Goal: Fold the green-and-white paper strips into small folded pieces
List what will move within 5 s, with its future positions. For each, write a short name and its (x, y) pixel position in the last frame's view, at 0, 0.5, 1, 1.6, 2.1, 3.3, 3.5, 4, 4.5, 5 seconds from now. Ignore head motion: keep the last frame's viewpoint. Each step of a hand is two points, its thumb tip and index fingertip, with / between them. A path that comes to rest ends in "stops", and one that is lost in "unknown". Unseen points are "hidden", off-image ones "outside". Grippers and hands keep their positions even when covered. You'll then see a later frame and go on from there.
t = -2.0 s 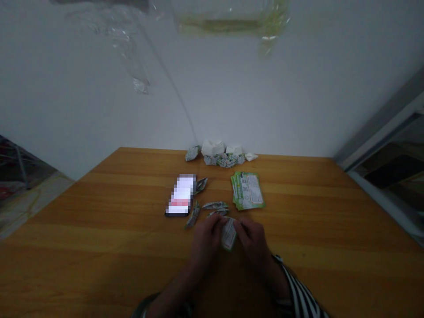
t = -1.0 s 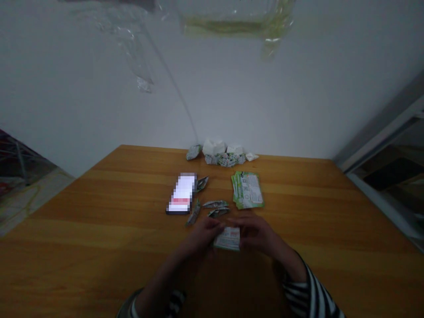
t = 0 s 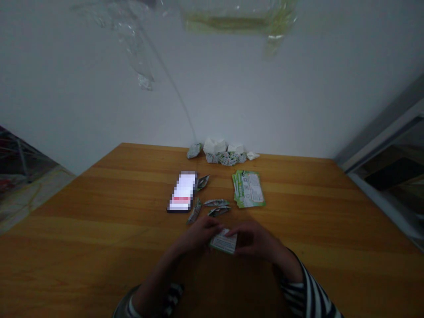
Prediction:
green-and-white printed paper piece: (225, 241) (225, 243) (224, 242) (225, 240) (231, 233) (232, 228) (233, 228) (232, 230) (233, 229) (236, 223)
left hand: (226, 227)/(220, 237) (227, 229)/(219, 241) (227, 228)/(218, 241) (228, 226)/(221, 240) (230, 222)/(226, 229) (228, 221)/(232, 220) (229, 220)/(232, 219) (228, 220)/(229, 225) (229, 222)/(227, 231) (227, 220)/(226, 230)
right hand: (234, 256)/(227, 237) (234, 258)/(226, 240) (231, 254)/(226, 239) (230, 236)/(229, 236) (234, 225)/(235, 225) (237, 220)/(236, 225) (238, 219)/(236, 226) (235, 220)/(234, 228) (234, 220)/(236, 230) (228, 226)/(229, 229)

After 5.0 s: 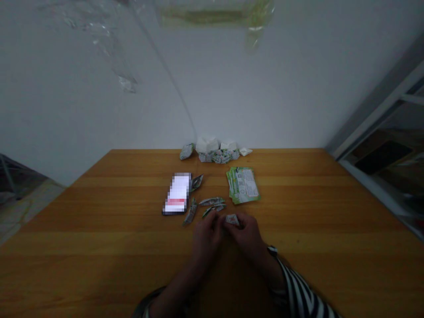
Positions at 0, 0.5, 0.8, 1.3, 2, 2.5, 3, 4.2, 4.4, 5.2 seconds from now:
green-and-white printed paper piece: (232, 220) (228, 216) (224, 223) (232, 211) (231, 210) (230, 211) (230, 212) (230, 218) (230, 217) (222, 225)
left hand: (222, 218)/(222, 228) (219, 211)/(225, 208) (222, 213)/(224, 207) (228, 218)/(231, 213) (224, 215)/(225, 212) (224, 213)/(225, 210) (224, 212)/(223, 207) (220, 211)/(213, 209) (219, 211)/(209, 209) (223, 215)/(219, 205)
right hand: (224, 224)/(226, 226) (235, 218)/(231, 219) (227, 225)/(221, 224) (231, 216)/(232, 220) (230, 213)/(231, 218) (230, 211)/(230, 219) (231, 211)/(231, 219) (224, 217)/(230, 202) (226, 216)/(231, 199) (227, 231)/(221, 221)

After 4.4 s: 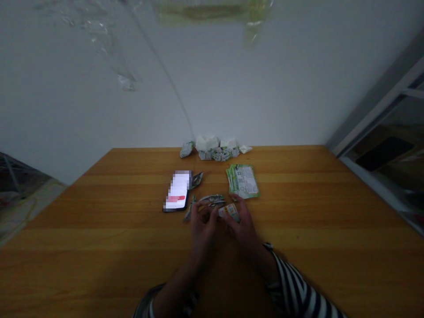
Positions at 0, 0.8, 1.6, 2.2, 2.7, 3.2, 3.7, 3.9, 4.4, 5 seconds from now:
green-and-white printed paper piece: (229, 213) (222, 221) (226, 208) (226, 211) (227, 218) (228, 224) (229, 221) (232, 221) (229, 215) (231, 216)
left hand: (218, 207)/(208, 205) (222, 211)/(218, 202) (223, 210)/(224, 213) (225, 214)/(225, 216) (224, 213)/(225, 210) (223, 212)/(226, 225) (226, 213)/(226, 226) (229, 216)/(231, 217) (224, 214)/(231, 207) (231, 216)/(232, 231)
right hand: (225, 212)/(230, 196) (227, 227)/(220, 217) (230, 212)/(228, 213) (230, 213)/(230, 212) (230, 214)/(230, 215) (233, 221)/(226, 219) (230, 216)/(226, 211) (230, 215)/(229, 208) (231, 210)/(226, 205) (232, 207)/(224, 203)

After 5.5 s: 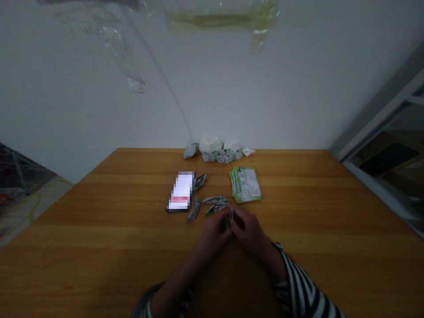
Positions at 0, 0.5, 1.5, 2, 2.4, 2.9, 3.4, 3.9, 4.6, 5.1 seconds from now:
green-and-white printed paper piece: (230, 218) (233, 215) (234, 217) (233, 216) (233, 215) (229, 212) (226, 212) (230, 212) (233, 222) (234, 226)
left hand: (234, 225)/(239, 215) (230, 216)/(232, 216) (231, 225)/(230, 207) (230, 222)/(229, 206) (231, 221)/(233, 210) (223, 209)/(223, 201) (227, 217)/(225, 204) (225, 218)/(229, 208) (232, 217)/(238, 228) (234, 219)/(241, 228)
right hand: (232, 221)/(226, 204) (241, 211)/(234, 200) (238, 229)/(232, 206) (236, 222)/(231, 211) (236, 216)/(236, 217) (238, 209)/(237, 197) (234, 218)/(230, 207) (239, 214)/(233, 211) (236, 214)/(237, 219) (240, 209)/(241, 220)

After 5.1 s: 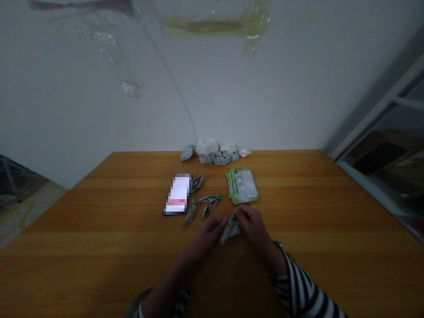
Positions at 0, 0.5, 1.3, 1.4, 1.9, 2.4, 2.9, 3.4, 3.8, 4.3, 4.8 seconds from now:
green-and-white printed paper piece: (231, 228) (233, 229) (221, 221) (223, 218) (218, 215) (227, 214) (224, 227) (223, 223) (225, 213) stops
left hand: (230, 221)/(238, 229) (234, 230)/(239, 223) (219, 219)/(224, 204) (221, 218)/(225, 202) (218, 217)/(220, 201) (226, 222)/(226, 200) (226, 215)/(227, 212) (223, 213)/(224, 215) (220, 210)/(222, 203) (224, 213)/(221, 203) (222, 215)/(223, 210)
right hand: (236, 210)/(238, 221) (236, 211)/(233, 218) (231, 222)/(223, 219) (232, 221)/(225, 219) (226, 224)/(219, 220) (231, 215)/(234, 206) (226, 217)/(228, 215) (226, 219)/(227, 216) (233, 217)/(230, 218) (231, 215)/(230, 205) (226, 220)/(223, 208)

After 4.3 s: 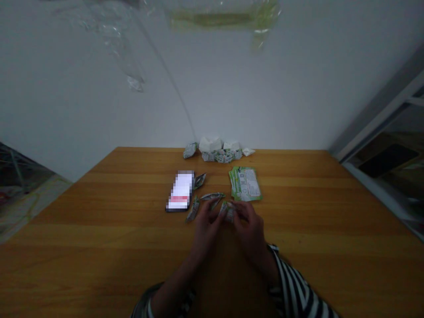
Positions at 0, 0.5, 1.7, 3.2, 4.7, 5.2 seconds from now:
left hand: (227, 212)/(223, 201) (224, 213)/(226, 209) (225, 213)/(229, 211) (226, 219)/(228, 214) (231, 216)/(231, 229) (231, 216)/(230, 228)
right hand: (234, 213)/(233, 203) (228, 218)/(225, 207) (236, 213)/(232, 208) (237, 218)/(234, 214) (239, 212)/(237, 212) (238, 211)/(238, 212)

